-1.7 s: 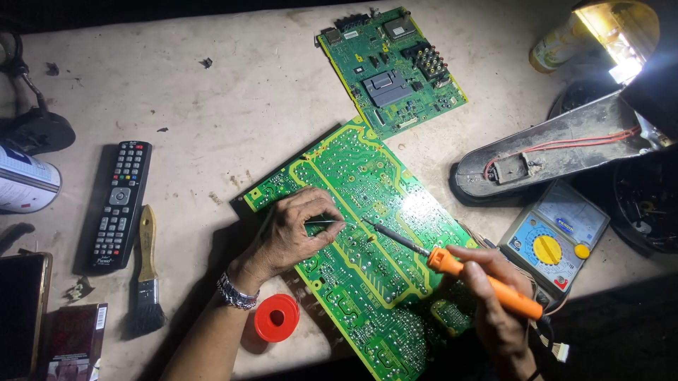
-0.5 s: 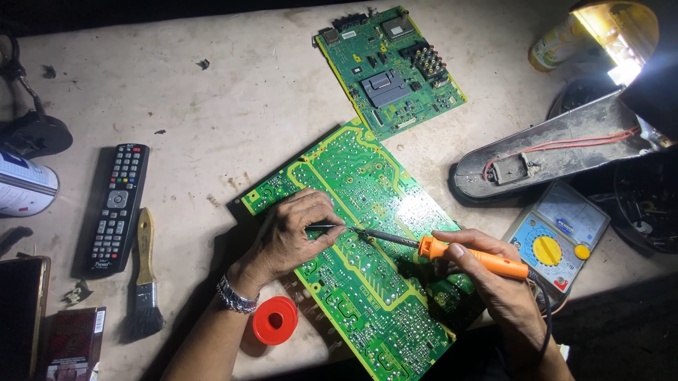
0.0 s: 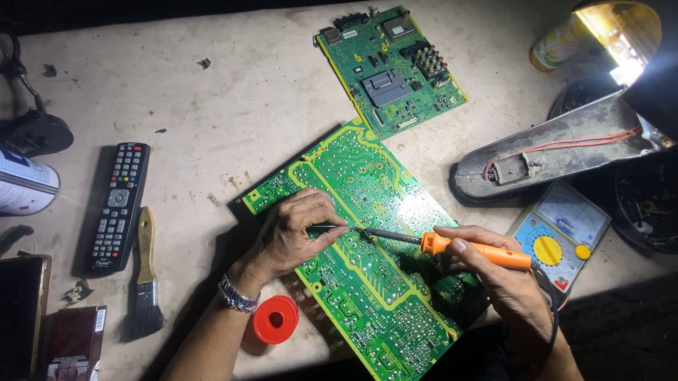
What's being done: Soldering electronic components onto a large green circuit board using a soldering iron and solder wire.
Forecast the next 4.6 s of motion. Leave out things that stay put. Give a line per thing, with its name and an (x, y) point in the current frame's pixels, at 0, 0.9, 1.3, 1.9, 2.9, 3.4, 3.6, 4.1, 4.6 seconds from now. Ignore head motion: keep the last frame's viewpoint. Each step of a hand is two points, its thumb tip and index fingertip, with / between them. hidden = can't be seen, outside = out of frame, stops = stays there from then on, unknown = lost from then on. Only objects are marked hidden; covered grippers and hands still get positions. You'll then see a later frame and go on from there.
orange soldering iron: (447, 247) (446, 249) (447, 250) (444, 252) (417, 312) (409, 312) (410, 311) (484, 260) (476, 252)
thin solder wire: (335, 225) (335, 226) (337, 226) (339, 227) (347, 229) (350, 232) (351, 231) (344, 199) (333, 204)
left hand: (349, 227)/(342, 226) (350, 229)/(342, 226) (350, 227)/(344, 225) (350, 229)/(345, 226) (343, 229)/(345, 229) (344, 231)/(347, 231) (345, 229)/(347, 229) (330, 209)/(344, 195) (336, 209)/(338, 201)
right hand: (452, 243)/(437, 231) (452, 246)/(436, 234) (449, 248)/(436, 233) (448, 250)/(434, 236) (425, 316)/(419, 290) (413, 315)/(409, 292) (413, 315)/(409, 293) (483, 274)/(488, 240) (481, 258)/(475, 233)

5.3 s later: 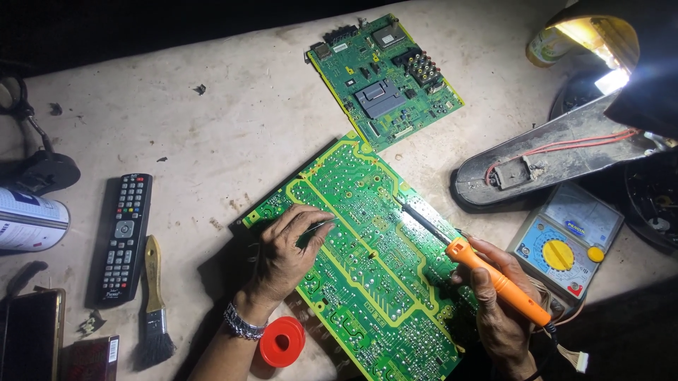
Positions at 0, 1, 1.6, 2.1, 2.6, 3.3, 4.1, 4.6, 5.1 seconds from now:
orange soldering iron: (472, 260) (454, 275) (442, 278) (442, 279) (449, 279) (445, 276) (455, 276) (447, 276) (444, 276)
thin solder wire: (326, 221) (344, 235) (344, 237) (345, 237) (348, 240) (349, 240) (338, 233) (349, 236) (350, 235)
left hand: (333, 224)/(333, 217) (346, 237)/(343, 235) (344, 238)/(343, 237) (345, 238)/(344, 236) (349, 241)/(346, 238) (350, 240)/(347, 239) (346, 235)/(344, 231) (354, 237)/(349, 236) (354, 236)/(350, 236)
right hand: (477, 270)/(472, 241) (461, 279)/(450, 258) (447, 279)/(437, 262) (444, 278)/(435, 263) (454, 275)/(444, 261) (450, 272)/(440, 260) (459, 272)/(449, 258) (452, 274)/(442, 260) (448, 275)/(439, 260)

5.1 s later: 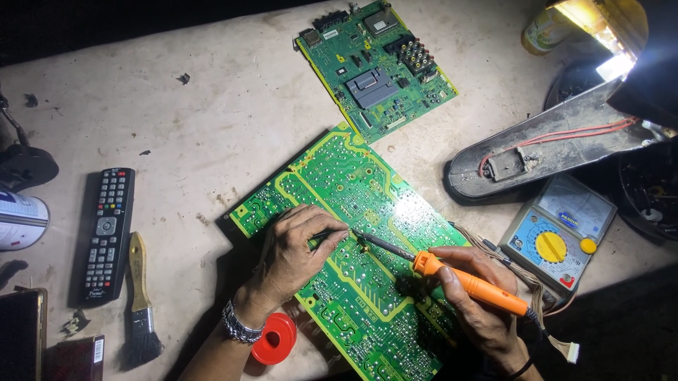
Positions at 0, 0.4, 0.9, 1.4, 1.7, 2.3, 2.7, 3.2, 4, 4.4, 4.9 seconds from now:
orange soldering iron: (439, 270) (438, 271) (438, 272) (452, 277) (442, 281) (439, 280) (439, 280) (467, 279) (463, 273) (462, 271) (478, 280)
thin solder wire: (343, 230) (344, 230) (338, 229) (341, 230) (343, 231) (344, 232) (344, 232) (281, 195) (258, 187) (258, 187) (262, 192)
left hand: (347, 230)/(343, 230) (348, 231)/(344, 229) (338, 229)/(338, 227) (341, 231)/(341, 231) (345, 232)/(342, 233) (345, 231)/(342, 233) (344, 232)/(343, 233) (278, 200)/(278, 198) (250, 190)/(255, 186) (251, 189)/(253, 187) (256, 193)/(257, 193)
right hand: (443, 270)/(433, 254) (443, 271)/(434, 254) (441, 272)/(432, 256) (460, 277)/(450, 261) (448, 278)/(440, 264) (442, 278)/(434, 261) (441, 279)/(434, 261) (477, 281)/(469, 259) (475, 279)/(469, 255) (473, 276)/(468, 254) (496, 289)/(488, 265)

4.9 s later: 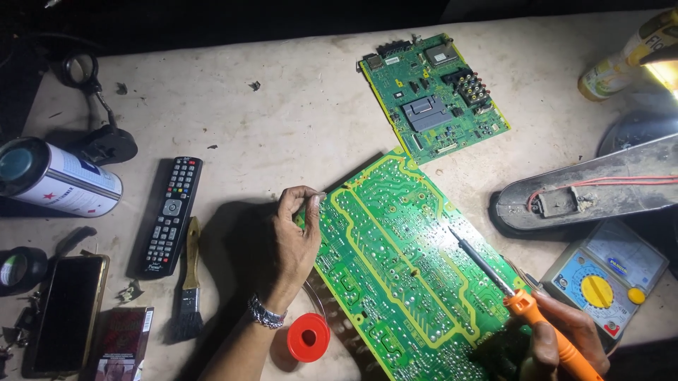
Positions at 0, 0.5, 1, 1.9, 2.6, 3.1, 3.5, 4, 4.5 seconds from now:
orange soldering iron: (527, 310) (460, 310) (436, 309) (427, 304) (428, 305) (434, 300) stops
thin solder wire: (321, 196) (355, 229) (356, 238) stops
left hand: (317, 197)/(316, 196) (359, 232)/(354, 233) stops
right hand: (547, 321)/(536, 298) (465, 316)/(467, 278) (468, 318)/(452, 287) (429, 307)/(420, 284) (427, 306)/(420, 284) (436, 305)/(430, 279) stops

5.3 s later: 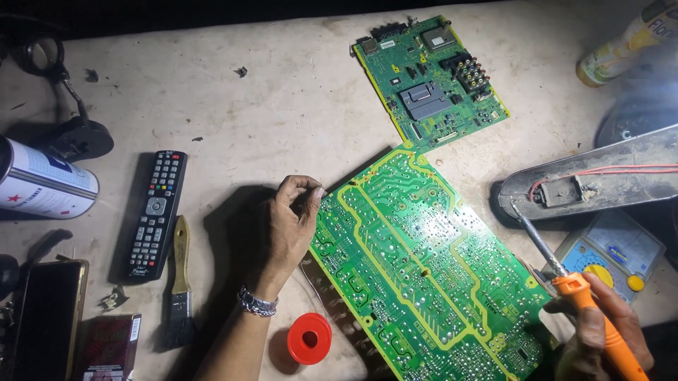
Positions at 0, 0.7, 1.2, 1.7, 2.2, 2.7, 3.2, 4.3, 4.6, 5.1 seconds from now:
orange soldering iron: (577, 295) (560, 293) (557, 292) (556, 293) (556, 291) (554, 288) (554, 288) (516, 339) (512, 335) (514, 327)
red solder spool: (309, 339) (309, 339) (309, 339) (305, 302) stops
thin solder wire: (323, 190) (330, 187) (328, 185) (271, 249) (354, 187) (305, 173) (322, 179) (359, 188) (361, 196) (354, 196)
left hand: (319, 189)/(319, 189) (329, 189)/(326, 188) (329, 185)/(326, 189) (214, 154)/(220, 157) (358, 188)/(356, 187) (308, 175)/(308, 167) (323, 181)/(322, 185) (351, 189)/(354, 197) (352, 194)/(357, 196) (350, 195)/(350, 197)
right hand: (593, 305)/(590, 272) (571, 302)/(569, 277) (569, 300)/(567, 277) (568, 300)/(565, 276) (569, 298)/(566, 273) (566, 297)/(563, 272) (566, 294)/(566, 271) (548, 342)/(537, 327) (541, 326)/(522, 326) (528, 362)/(528, 318)

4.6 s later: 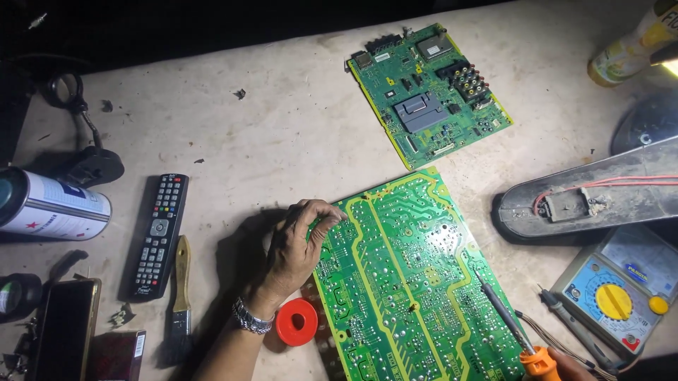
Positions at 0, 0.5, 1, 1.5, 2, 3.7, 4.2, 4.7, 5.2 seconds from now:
orange soldering iron: (533, 355) (529, 349) (471, 265) (435, 246) (431, 246) (557, 317) (649, 366) (602, 352) (546, 336)
thin solder wire: (343, 218) (336, 218) (331, 225) (334, 225) (335, 224) (328, 211) (334, 212) (327, 206) (326, 209)
left hand: (333, 216)/(339, 218) (331, 217)/(332, 219) (335, 226)/(330, 225) (330, 222)/(328, 227) (330, 223)/(329, 226) (325, 216)/(327, 211) (328, 216)/(333, 211) (321, 210)/(325, 205) (322, 216)/(322, 206)
right hand: (565, 345)/(545, 344) outside/(545, 338) (480, 257)/(460, 255) (442, 234)/(424, 234) (439, 236)/(420, 235) (584, 330)/(568, 305) outside/(662, 350) outside (544, 365)/(558, 332)

